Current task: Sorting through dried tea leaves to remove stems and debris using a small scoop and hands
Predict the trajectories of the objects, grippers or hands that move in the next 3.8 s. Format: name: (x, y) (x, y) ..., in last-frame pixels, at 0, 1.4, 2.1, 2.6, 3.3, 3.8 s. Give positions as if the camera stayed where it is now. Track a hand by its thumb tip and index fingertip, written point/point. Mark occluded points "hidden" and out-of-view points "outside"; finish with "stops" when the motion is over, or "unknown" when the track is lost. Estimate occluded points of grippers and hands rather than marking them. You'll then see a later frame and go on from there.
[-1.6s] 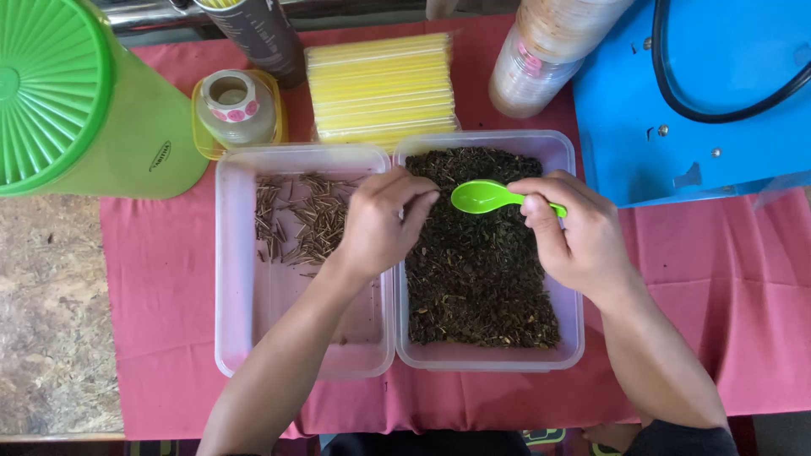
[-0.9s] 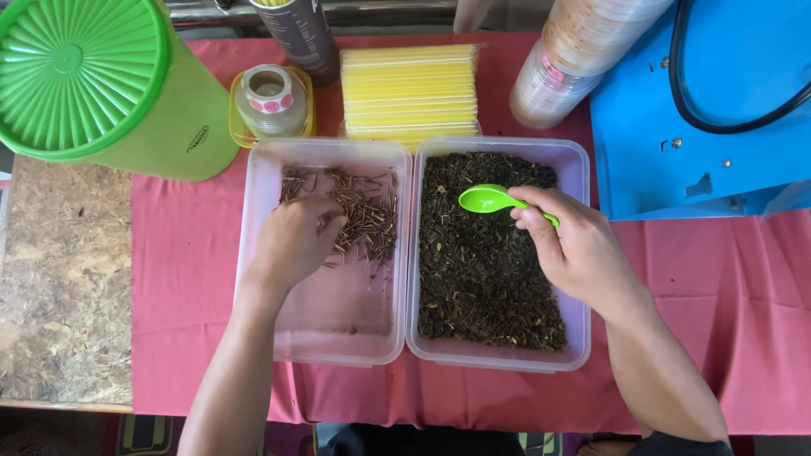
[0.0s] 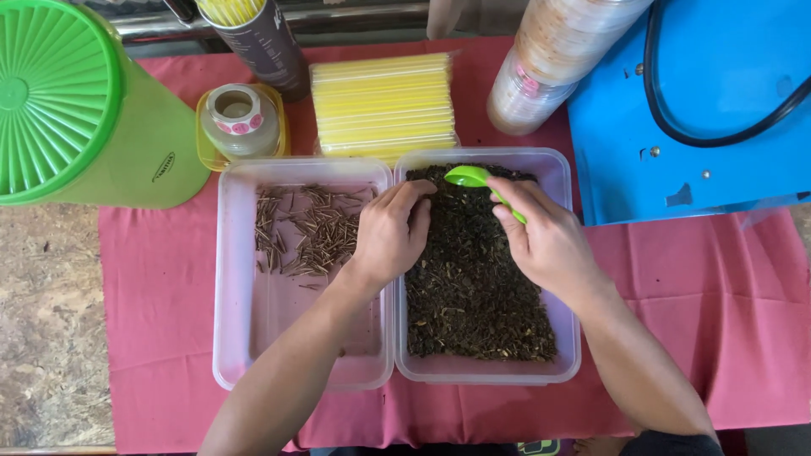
small green plastic scoop: (479, 179) (534, 203) (515, 229) (521, 230) (533, 210) (536, 223)
right hand: (499, 206)/(484, 178) (548, 203)/(546, 202) (518, 203)/(520, 233) (535, 197)/(534, 226) (563, 193)/(560, 205) (555, 198)/(567, 216)

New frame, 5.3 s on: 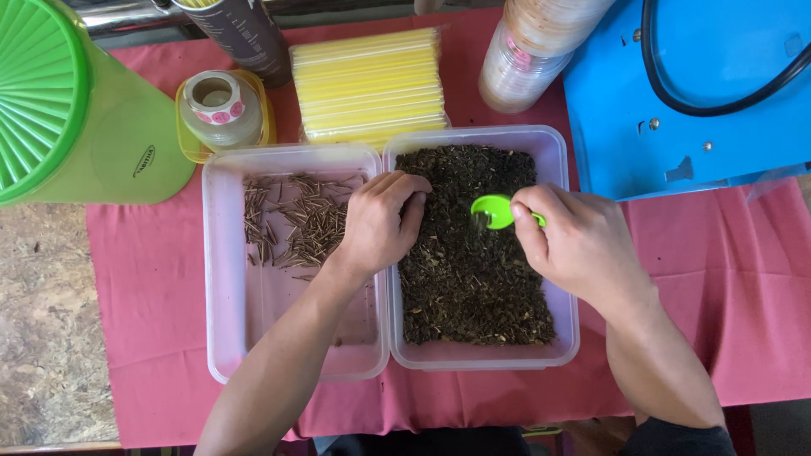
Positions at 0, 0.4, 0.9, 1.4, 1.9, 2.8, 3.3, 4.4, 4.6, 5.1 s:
small green plastic scoop: (501, 210) (497, 215) (505, 235) (493, 224) (500, 216) (491, 211) (510, 207) (501, 182) (516, 159) (498, 189)
left hand: (418, 193)/(429, 191) (419, 193)/(428, 192) (421, 195)/(428, 192) (420, 196)/(428, 192) (425, 199)/(429, 195) (456, 228)/(455, 223) (445, 210)/(444, 214) (435, 198)/(435, 201) stops
right hand: (515, 208)/(521, 210) (515, 209)/(518, 219) (519, 209)/(531, 229) (512, 192)/(514, 213) (530, 183)/(523, 204) (525, 177)/(516, 198) (527, 193)/(533, 199) (514, 203)/(512, 191) (519, 182)/(523, 160) (509, 188)/(501, 188)

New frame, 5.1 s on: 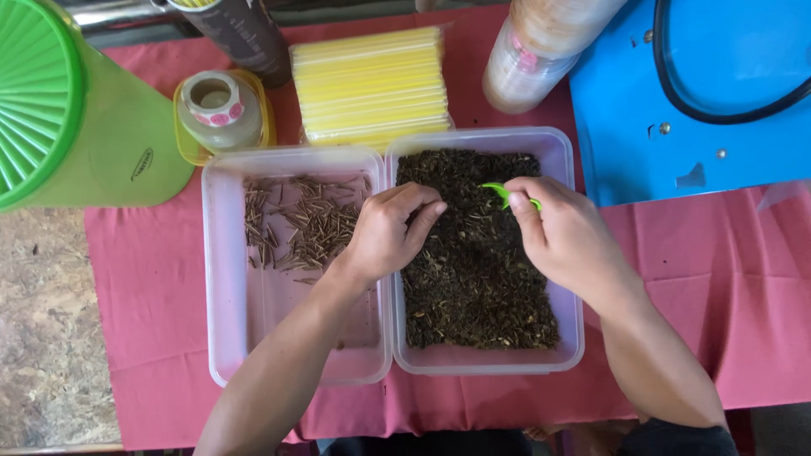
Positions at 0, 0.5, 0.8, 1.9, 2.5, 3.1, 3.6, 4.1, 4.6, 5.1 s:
small green plastic scoop: (503, 193) (512, 199) (523, 191) (509, 234) (506, 261) (497, 262) (482, 259) (487, 241) (494, 213) (495, 214)
short brown tea stem: hidden hidden hidden hidden hidden (469, 268) (452, 269) (456, 253) (460, 223) (465, 226)
left hand: (442, 200)/(441, 204) (442, 200)/(442, 203) (435, 198)/(441, 200) (438, 200)/(444, 198) (442, 202)/(445, 198) (440, 205)/(447, 201) (440, 205)/(447, 201) (440, 208)/(445, 207) (447, 216)/(441, 227) (439, 208)/(439, 223)
right hand: (514, 192)/(505, 191) (534, 194)/(521, 196) (533, 193)/(535, 204) (533, 224)/(536, 235) (516, 231)/(537, 252) (517, 224)/(526, 254) (504, 219)/(507, 244) (521, 208)/(512, 227) (538, 185)/(524, 201) (542, 184)/(526, 198)

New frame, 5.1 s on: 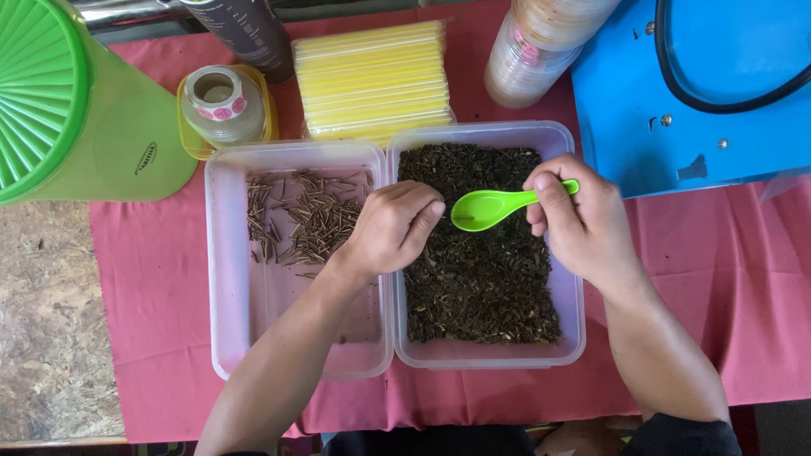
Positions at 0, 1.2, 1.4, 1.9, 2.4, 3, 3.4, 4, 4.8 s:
small green plastic scoop: (495, 206) (501, 179) (498, 180) (499, 180) (491, 199) (487, 210) (486, 213) (500, 202) (502, 214)
short brown tea stem: (465, 219) (473, 188) (467, 188) (467, 189) (460, 208) hidden hidden hidden hidden
left hand: (439, 200)/(440, 216) (444, 199)/(448, 198) (445, 200)/(450, 196) (448, 200)/(453, 196) (457, 205)/(446, 202) (457, 210)/(441, 214) (453, 212)/(439, 216) (434, 195)/(428, 215) (352, 231)/(336, 235)
right hand: (542, 176)/(526, 190) (546, 157)/(529, 169) (539, 158)/(525, 171) (543, 158)/(527, 170) (535, 177)/(520, 188) (519, 190)/(508, 201) (517, 194)/(508, 207) (542, 186)/(530, 197) (516, 227)/(510, 213)

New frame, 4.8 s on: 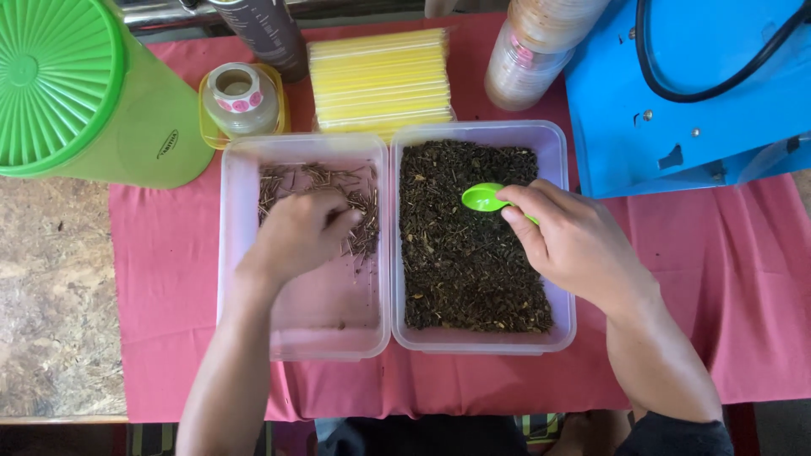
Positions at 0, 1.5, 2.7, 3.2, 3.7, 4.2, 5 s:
small green plastic scoop: (493, 198) (479, 161) (465, 174) (481, 171) (496, 171) (519, 181) (514, 185)
left hand: (354, 218)/(339, 222) (419, 182)/(431, 181) (441, 190)/(427, 195) (430, 181)/(428, 191) (427, 186)/(433, 188) (411, 191)/(413, 206) (422, 193)/(417, 206)
right hand: (506, 208)/(501, 197) (508, 171)/(488, 154) (508, 179)/(483, 171) (508, 173)/(493, 162) (515, 183)/(505, 174) (528, 176)/(532, 187) (532, 178)/(526, 182)

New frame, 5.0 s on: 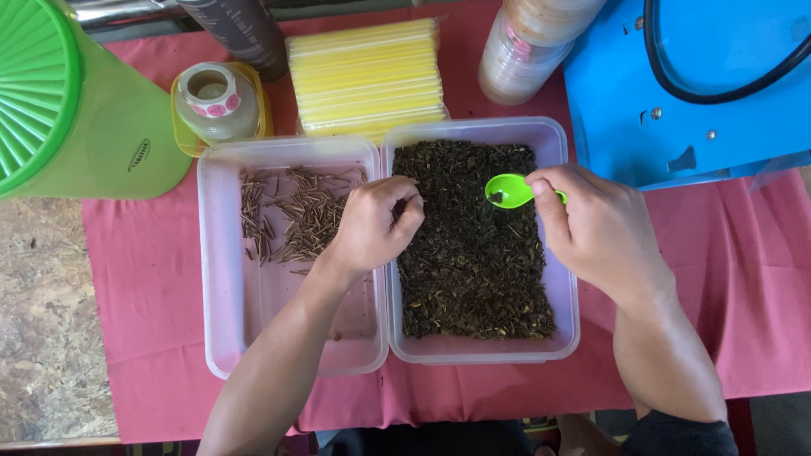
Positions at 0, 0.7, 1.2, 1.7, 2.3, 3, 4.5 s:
small green plastic scoop: (517, 191) (484, 249) (475, 255) (499, 208) (525, 192) (522, 176) (536, 173)
right hand: (536, 185)/(529, 187) (507, 230)/(506, 253) (491, 225)/(496, 255) (529, 205)/(520, 202) (546, 191)/(551, 198) (532, 178)/(535, 189) (553, 173)/(553, 177)

